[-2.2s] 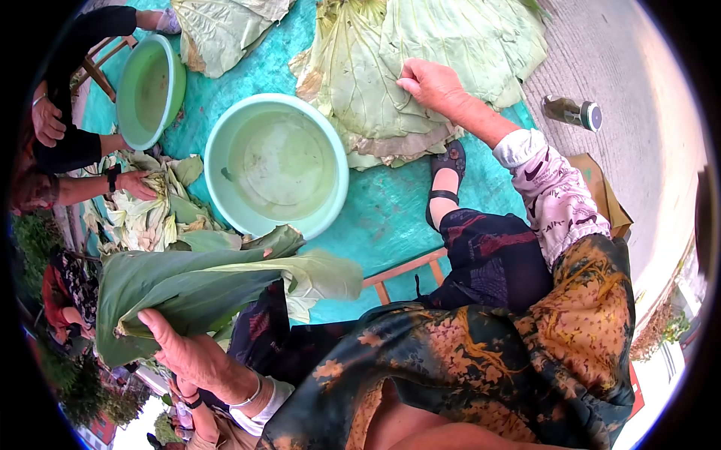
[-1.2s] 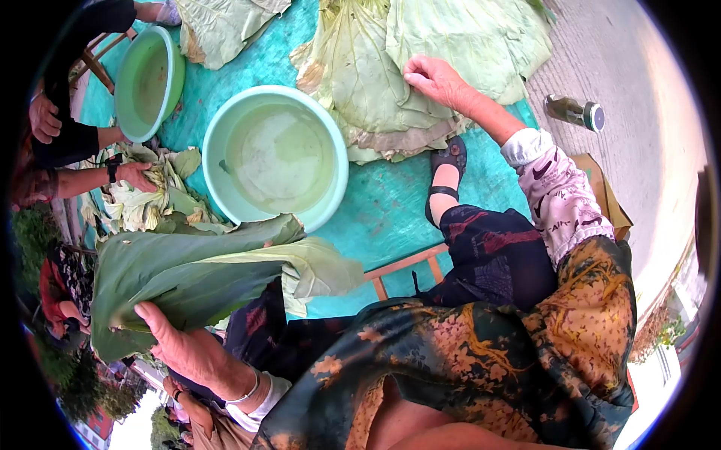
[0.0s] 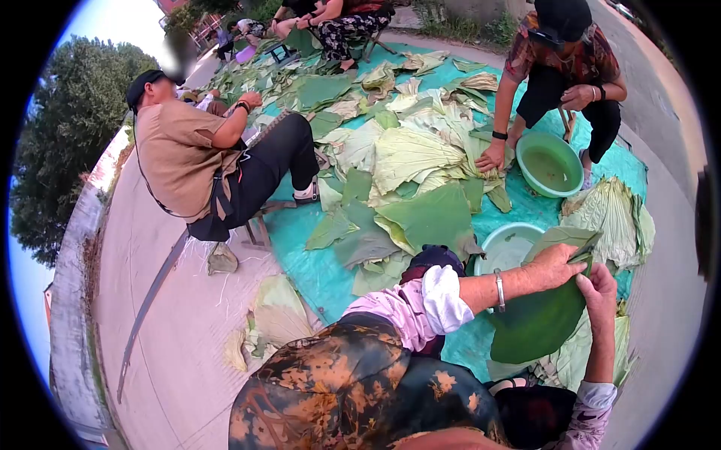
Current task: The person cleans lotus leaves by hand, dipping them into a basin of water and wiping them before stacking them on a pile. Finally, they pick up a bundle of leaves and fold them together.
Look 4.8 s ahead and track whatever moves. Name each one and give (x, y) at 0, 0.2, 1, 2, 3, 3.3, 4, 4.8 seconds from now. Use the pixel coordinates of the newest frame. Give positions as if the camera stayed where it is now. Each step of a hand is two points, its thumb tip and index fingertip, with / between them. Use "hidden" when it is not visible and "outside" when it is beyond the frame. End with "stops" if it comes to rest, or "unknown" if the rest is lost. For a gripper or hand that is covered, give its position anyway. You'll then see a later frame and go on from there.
bright green lotus leaf with pale underside: (539, 317) (535, 320) (546, 315) (559, 298) (531, 293) (525, 304) (527, 270) (533, 265)
dark green lotus leaf with small holes: (560, 242) (548, 237) (567, 230) (538, 260) (540, 274) (584, 197) (556, 203) (556, 233)
left hand: (581, 265)/(579, 257) (579, 265)/(574, 259) (574, 229)/(569, 226) (574, 206)/(558, 194) (581, 207)/(574, 206) (585, 215)/(579, 215) (594, 222)/(586, 224) (609, 272)/(613, 260)
right hand: (581, 278)/(584, 274) (576, 275)/(576, 267) (604, 296)/(602, 289) (619, 307)/(616, 307) (556, 300)/(554, 293) (546, 312)/(543, 307) (572, 286)/(573, 282) (563, 299)/(565, 294)

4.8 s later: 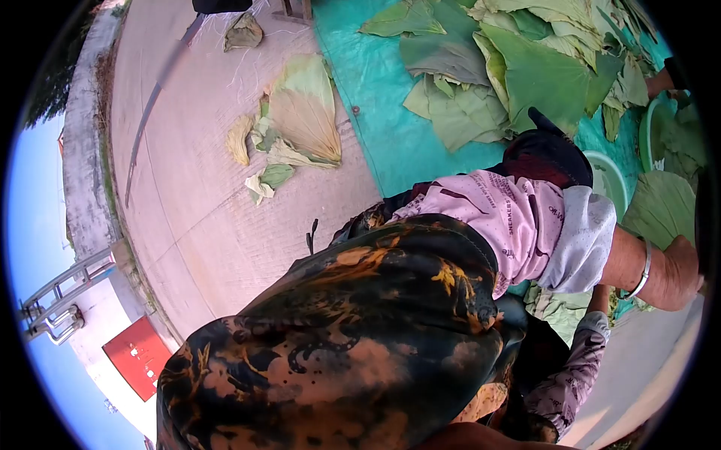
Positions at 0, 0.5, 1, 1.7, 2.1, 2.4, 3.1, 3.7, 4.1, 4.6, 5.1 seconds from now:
bright green lotus leaf with pale underside: (589, 189) (595, 190) (581, 240) (518, 398) (555, 378) (550, 372) (554, 349) stops
dark green lotus leaf with small holes: (661, 210) (674, 204) (659, 216) (661, 242) (640, 241) (657, 237) (655, 274) (644, 282) (619, 284) (625, 220) (586, 188)
left hand: (668, 292)/(674, 286) (685, 272)/(684, 265) (693, 223)/(685, 212) (677, 242)/(674, 232) (656, 242)/(655, 225) (665, 240)/(664, 222) (680, 270)/(679, 249) (658, 277)/(654, 268) (637, 282)/(637, 265) (659, 284)/(660, 272) (646, 300)/(646, 286)
right hand: (609, 253)/(610, 249) (624, 260)/(623, 256) (626, 305)/(623, 301) (557, 420)/(552, 421) (588, 370)/(588, 369) (595, 356)/(594, 357) (602, 354)/(597, 359) (642, 320)/(649, 309) (656, 285)/(656, 275) (639, 246)/(645, 237) (606, 209)/(611, 203)

